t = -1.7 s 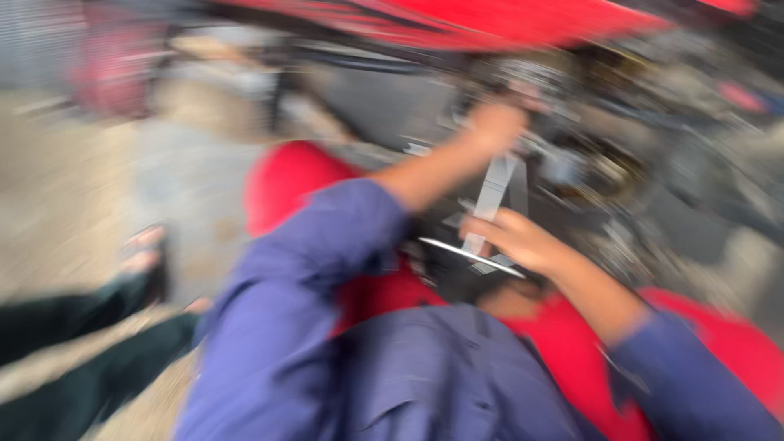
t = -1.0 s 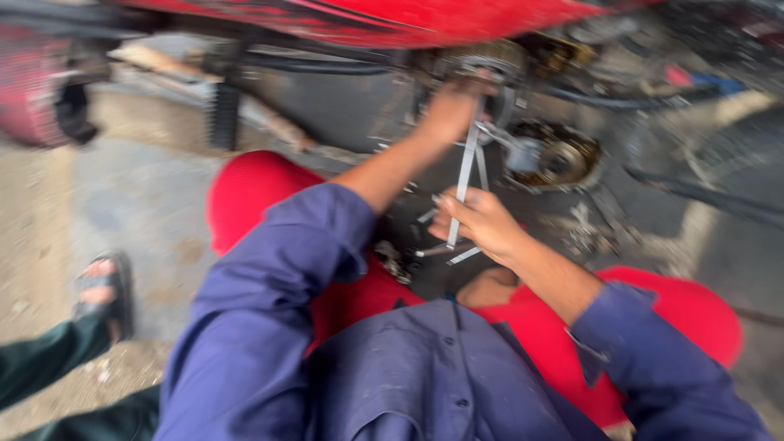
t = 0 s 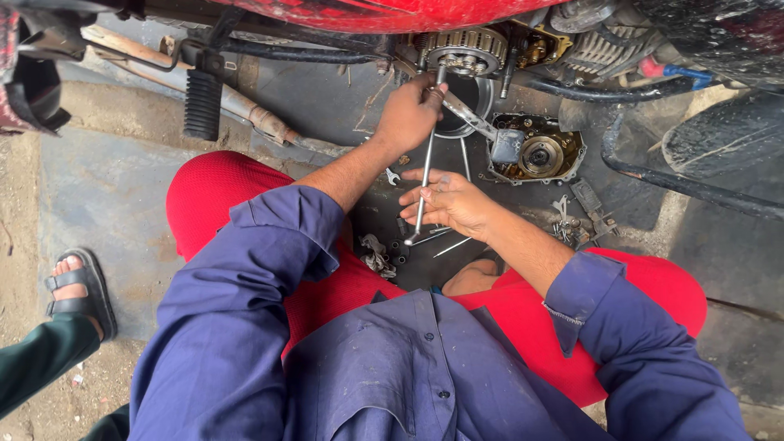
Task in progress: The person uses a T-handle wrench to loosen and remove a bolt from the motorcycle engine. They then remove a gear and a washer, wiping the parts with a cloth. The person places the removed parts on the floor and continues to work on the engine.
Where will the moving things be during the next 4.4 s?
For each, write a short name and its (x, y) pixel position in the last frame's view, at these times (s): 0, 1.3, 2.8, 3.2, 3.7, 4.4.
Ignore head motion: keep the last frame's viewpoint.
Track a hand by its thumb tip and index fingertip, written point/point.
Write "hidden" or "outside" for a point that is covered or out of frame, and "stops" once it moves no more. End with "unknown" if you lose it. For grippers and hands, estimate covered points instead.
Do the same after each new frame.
steel T-handle wrench: (429, 157) (440, 144) (419, 156) (425, 161) stops
left hand: (443, 88)/(438, 82) (455, 119)/(445, 121) (433, 85)/(451, 102) (434, 105)/(447, 131) (429, 94)/(444, 121) (421, 67)/(445, 80)
right hand: (421, 191)/(406, 178) (416, 211)/(409, 214) (401, 216)/(399, 225) (409, 207)/(402, 215) (408, 193)/(398, 207) (415, 188)/(408, 191)

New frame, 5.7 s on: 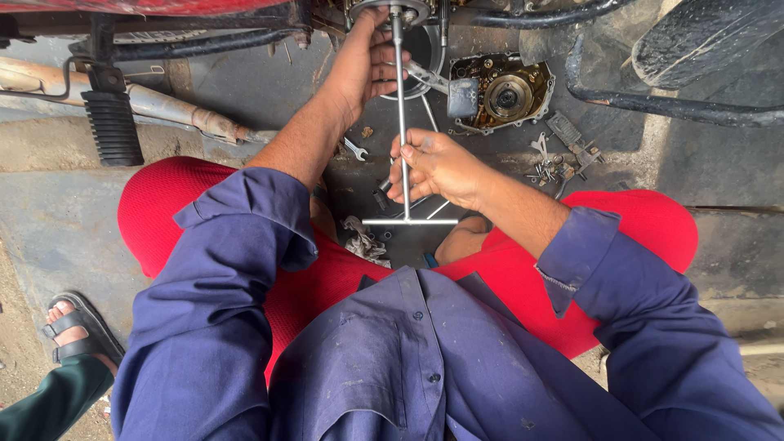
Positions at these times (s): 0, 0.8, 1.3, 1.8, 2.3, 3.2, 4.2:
left hand: (377, 11)/(399, 37) (374, 13)/(402, 38) (375, 10)/(400, 40) (387, 40)/(408, 75) (385, 37)/(411, 67) (381, 27)/(416, 56) (385, 31)/(413, 51)
right hand: (403, 148)/(395, 158) (414, 145)/(398, 147) (403, 149)/(395, 148) (388, 208)/(397, 222) (382, 210)/(376, 220) (392, 176)/(384, 196) (403, 163)/(400, 172)

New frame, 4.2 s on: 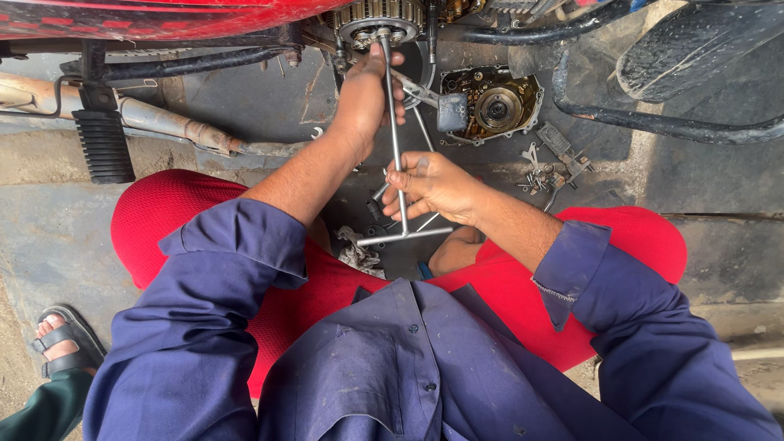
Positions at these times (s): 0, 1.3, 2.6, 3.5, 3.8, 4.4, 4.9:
left hand: (375, 47)/(404, 66) (387, 80)/(403, 103) (377, 64)/(399, 86) (395, 96)/(412, 121) (387, 83)/(407, 108) (380, 74)/(403, 99) (377, 69)/(400, 93)
right hand: (394, 176)/(391, 184) (379, 205)/(382, 198) (379, 221)/(371, 225) (389, 205)/(385, 211) (385, 197)/(389, 211) (381, 206)/(379, 207) (371, 211)/(373, 221)

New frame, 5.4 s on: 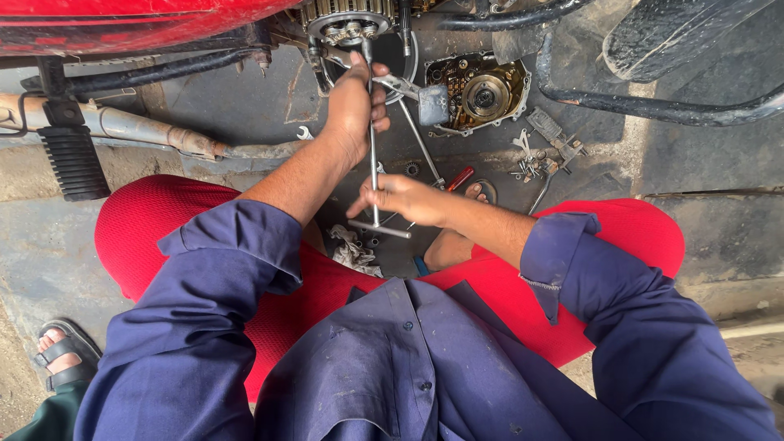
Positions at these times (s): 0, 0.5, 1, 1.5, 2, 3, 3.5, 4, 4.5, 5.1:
steel T-handle wrench: (372, 141) (377, 140) (377, 141) (371, 142) (370, 138) (358, 143) stops
left hand: (353, 55)/(383, 79) (354, 50)/(378, 56) (332, 32)/(370, 46) (330, 24)/(364, 48) (333, 25)/(367, 49) stops
right hand: (366, 194)/(362, 205) (370, 188)/(368, 199) (370, 180)/(372, 187) (375, 194)/(371, 196) (378, 180)/(361, 179) (359, 183)/(350, 183) (351, 178)/(340, 174) (354, 177)/(341, 172) (352, 171)/(347, 177) (354, 177)/(352, 184)

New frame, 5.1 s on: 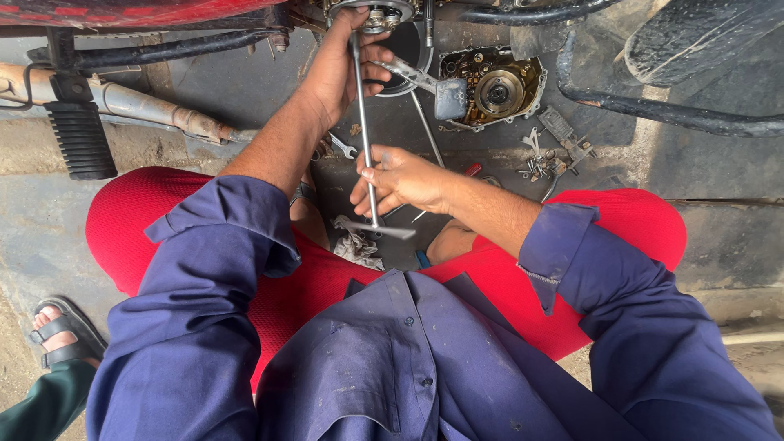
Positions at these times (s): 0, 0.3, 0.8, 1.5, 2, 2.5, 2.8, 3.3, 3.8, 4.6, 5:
steel T-handle wrench: (365, 135) (379, 146) (390, 133) (384, 131) (385, 146) (395, 132) (396, 131) (391, 132) (392, 133) (391, 139) (388, 183)
clutch lifter plate with bolts and springs: (376, 18) (376, 18) (376, 18) (376, 18) (376, 18) (376, 18) (376, 18) (376, 18) (376, 18) (376, 34) (374, 36)
left hand: (358, 10)/(389, 38) (356, 14)/(388, 41) (357, 14)/(384, 45) (356, 14)/(387, 43) (355, 17)/(386, 43) (356, 18)/(385, 45) (356, 17)/(387, 43) (352, 17)/(386, 43) (357, 19)/(386, 46) (352, 22)/(381, 53) (356, 26)/(380, 48)
right hand: (364, 169)/(361, 176) (377, 185)/(372, 189) (390, 171)/(376, 169) (381, 173)/(380, 171) (384, 172)/(380, 186) (391, 156)/(386, 170) (394, 157)/(379, 162) (385, 158)/(382, 167) (383, 164)/(385, 166) (387, 162)/(383, 172) (385, 203)/(389, 197)

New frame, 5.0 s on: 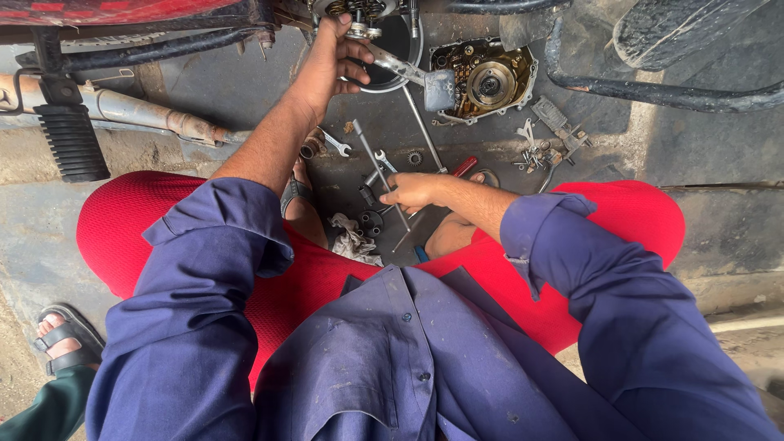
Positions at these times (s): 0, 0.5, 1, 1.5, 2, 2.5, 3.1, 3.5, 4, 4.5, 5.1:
steel T-handle wrench: (383, 179) (373, 200) stops
clutch lifter plate with bolts and springs: (360, 29) (359, 32) (354, 29) (356, 27) (353, 43) (344, 36) (350, 45) (349, 43) (348, 46) (341, 53) (349, 93)
left hand: (343, 21)/(369, 43) (337, 16)/(359, 44) (332, 7)/(357, 30) (327, 3)/(360, 32) (330, 26)/(357, 29) (315, 11)/(347, 17) (321, 18)/(350, 25) (330, 14)/(355, 32) (331, 15)/(355, 34) (322, 19)/(347, 32) (331, 63)/(331, 73)
right hand: (382, 199)/(385, 193) (396, 42)/(379, 50) (391, 14)/(378, 18) (383, 7)/(378, 22) (377, 39)/(379, 18) (363, 10)/(366, 15) (379, 26)/(370, 18) (383, 13)/(369, 18) (367, 11)/(370, 15) (352, 14)/(351, 26) (354, 83)/(355, 72)

